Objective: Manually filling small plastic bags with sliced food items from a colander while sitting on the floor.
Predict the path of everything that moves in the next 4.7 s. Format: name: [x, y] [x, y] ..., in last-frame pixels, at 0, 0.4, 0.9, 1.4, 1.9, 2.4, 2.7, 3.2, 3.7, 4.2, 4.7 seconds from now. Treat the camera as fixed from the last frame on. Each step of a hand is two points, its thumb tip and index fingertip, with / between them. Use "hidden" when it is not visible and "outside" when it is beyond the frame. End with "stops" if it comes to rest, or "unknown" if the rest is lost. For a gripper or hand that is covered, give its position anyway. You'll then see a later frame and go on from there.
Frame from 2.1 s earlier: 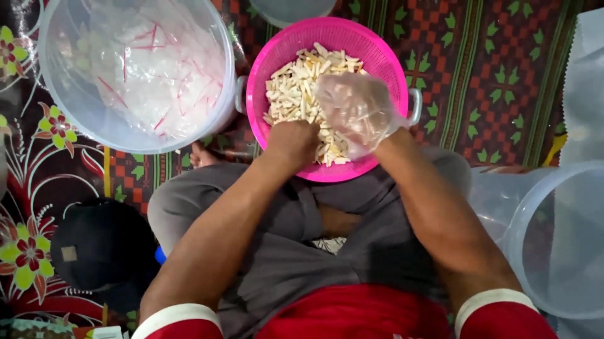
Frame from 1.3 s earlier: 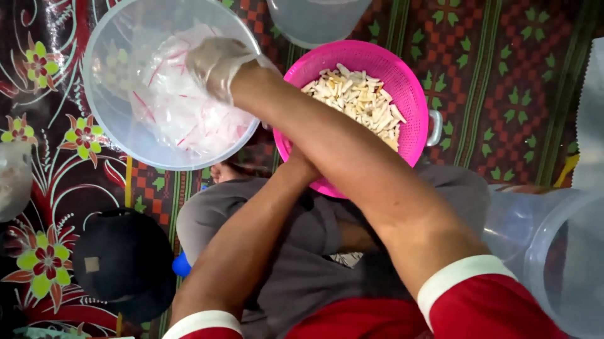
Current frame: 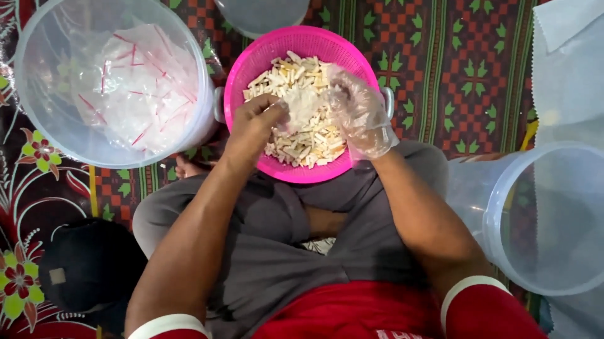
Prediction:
small clear zip bag with red strip: [302, 106] [303, 119] [311, 100] [308, 100] [302, 110] [305, 114] [305, 111] [301, 119] [302, 122] [300, 120] [306, 111]
left hand: [287, 111]/[288, 110] [294, 132]/[297, 126] [300, 131]/[297, 119] [289, 126]/[293, 115] [295, 113]/[296, 113] [272, 112]/[274, 105] [283, 122]/[284, 115] [281, 120]/[283, 114] [289, 120]/[295, 114] [293, 118]/[295, 114] [290, 117]/[290, 118]
right hand: [329, 94]/[328, 81] [330, 116]/[307, 107] [321, 102]/[321, 91] [322, 107]/[322, 97] [311, 117]/[309, 113] [318, 112]/[311, 106] [316, 111]/[311, 105] [316, 115]/[312, 111] [311, 119]/[306, 115] [313, 117]/[309, 107] [325, 108]/[320, 103]

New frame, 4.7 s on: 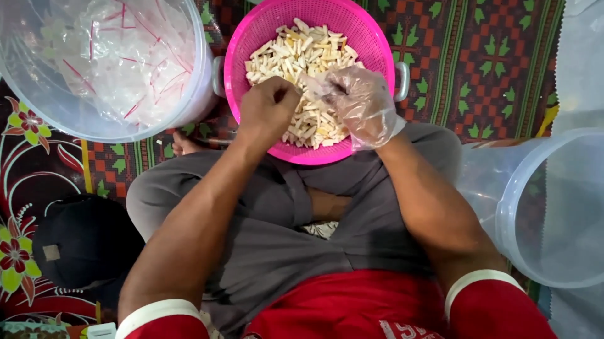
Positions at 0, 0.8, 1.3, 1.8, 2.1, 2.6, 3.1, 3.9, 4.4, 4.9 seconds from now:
small clear zip bag with red strip: [314, 89] [310, 96] [311, 89] [311, 90] [309, 97] [295, 98] [310, 103] [313, 106] [306, 109] [292, 98]
left hand: [296, 95]/[296, 96] [304, 100]/[305, 103] [302, 97]/[308, 103] [299, 94]/[306, 102] [299, 100]/[303, 105] [282, 92]/[279, 91] [303, 103]/[299, 103] [308, 124]/[309, 65] [311, 124]/[299, 101] [299, 108]/[289, 95]
right hand: [334, 87]/[329, 81] [313, 100]/[318, 87] [312, 91]/[317, 88] [321, 99]/[318, 88] [313, 99]/[317, 93] [311, 106]/[318, 77] [314, 102]/[315, 105] [316, 110]/[314, 98] [318, 108]/[313, 104] [313, 120]/[330, 98]

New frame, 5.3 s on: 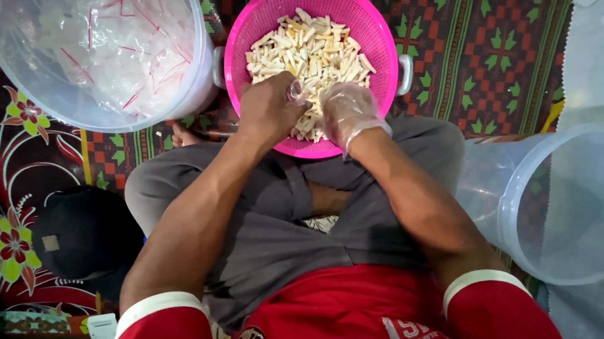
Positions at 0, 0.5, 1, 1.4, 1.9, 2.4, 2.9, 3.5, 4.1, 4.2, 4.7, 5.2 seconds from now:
small clear zip bag with red strip: [296, 92] [298, 94] [303, 96] [302, 96] [299, 96] [300, 96] [298, 92] [300, 93] [279, 86] [283, 78] [290, 83] [289, 84]
small bunch of pale food sticks: hidden hidden [329, 70] [321, 76] [302, 90] [303, 94] hidden hidden hidden hidden hidden hidden
left hand: [304, 105]/[295, 94] [304, 108]/[296, 96] [311, 113]/[300, 101] [313, 114]/[305, 97] [315, 112]/[303, 97] [314, 113]/[307, 91] [313, 107]/[310, 91] [316, 112]/[314, 92] [305, 91]/[303, 74] [305, 92]/[302, 75] [302, 96]/[298, 80] [301, 94]/[295, 83]
right hand: [324, 122]/[335, 112] [337, 112]/[341, 103] [330, 78]/[323, 61] [322, 83]/[315, 67] [315, 90]/[303, 78] [314, 91]/[307, 69] [329, 86]/[312, 78] [314, 94]/[303, 94] [335, 85]/[324, 83] [326, 99]/[319, 98] [308, 115]/[319, 111] [333, 126]/[335, 128]

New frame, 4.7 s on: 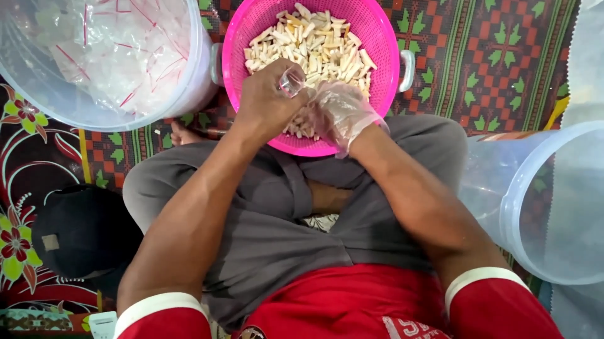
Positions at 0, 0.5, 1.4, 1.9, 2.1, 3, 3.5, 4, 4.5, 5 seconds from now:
small clear zip bag with red strip: [292, 83] [291, 84] [291, 87] [297, 91] [300, 94] [305, 101] stops
small bunch of pale food sticks: hidden hidden hidden [324, 82] [323, 80] [313, 92] stops
left hand: [304, 96]/[300, 80] [303, 94]/[297, 82] [302, 96]/[296, 83] [303, 99]/[300, 90] [306, 107]/[299, 97] [308, 117]/[298, 103] [312, 119]/[300, 105] [314, 121]/[307, 108] [316, 120]/[307, 107] [318, 122]/[313, 107]
right hand: [310, 115]/[321, 111] [335, 126]/[336, 128] [327, 109]/[337, 119] [335, 81]/[327, 80] [334, 77]/[326, 74] [311, 98]/[313, 91] [316, 95]/[309, 91] [316, 96]/[316, 98] [319, 94]/[312, 85] [322, 96]/[316, 82]

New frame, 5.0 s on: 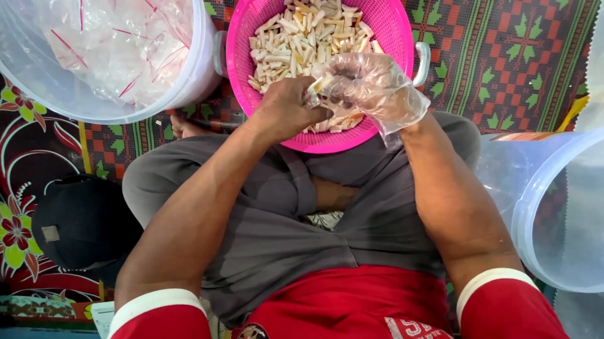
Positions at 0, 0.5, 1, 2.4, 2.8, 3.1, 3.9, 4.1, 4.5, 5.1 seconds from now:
small clear zip bag with red strip: [312, 97] [311, 96] [312, 97] [314, 95] [296, 94] [311, 86] stops
left hand: [324, 115]/[319, 100] [322, 114]/[316, 105] [323, 116]/[323, 100] [327, 110]/[340, 87] [301, 60]/[321, 49] [310, 63]/[326, 49] [312, 72]/[324, 79] [308, 67]/[319, 81] [303, 62]/[308, 81] [304, 65]/[307, 85]
right hand: [328, 89]/[323, 75] [325, 101]/[326, 86] [331, 76]/[338, 83] [335, 72]/[326, 38] [323, 92]/[322, 58] [316, 95]/[311, 80] [334, 77]/[329, 70] [331, 73]/[333, 65] [332, 82]/[330, 80] [333, 78]/[328, 84]

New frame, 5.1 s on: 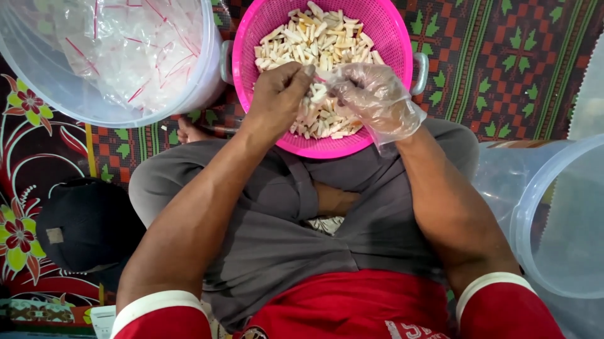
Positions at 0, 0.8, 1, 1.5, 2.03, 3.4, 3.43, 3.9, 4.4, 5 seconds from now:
small clear zip bag with red strip: [319, 91] [325, 84] [325, 83] [328, 82] [327, 82] outside outside hidden hidden hidden
left hand: [309, 72]/[311, 92] [311, 77]/[314, 92] [313, 76]/[315, 89] [329, 109]/[325, 103] [331, 105]/[329, 99] [317, 122]/[318, 121] [318, 123]/[318, 121] [318, 121]/[316, 120] [319, 129]/[316, 122] [324, 122]/[316, 117]
right hand: [337, 85]/[333, 91] [346, 74]/[341, 77] [347, 74]/[342, 76] [348, 75]/[346, 82] [347, 75]/[341, 78] outside outside outside [338, 85]/[344, 90] [187, 34]/[159, 26]

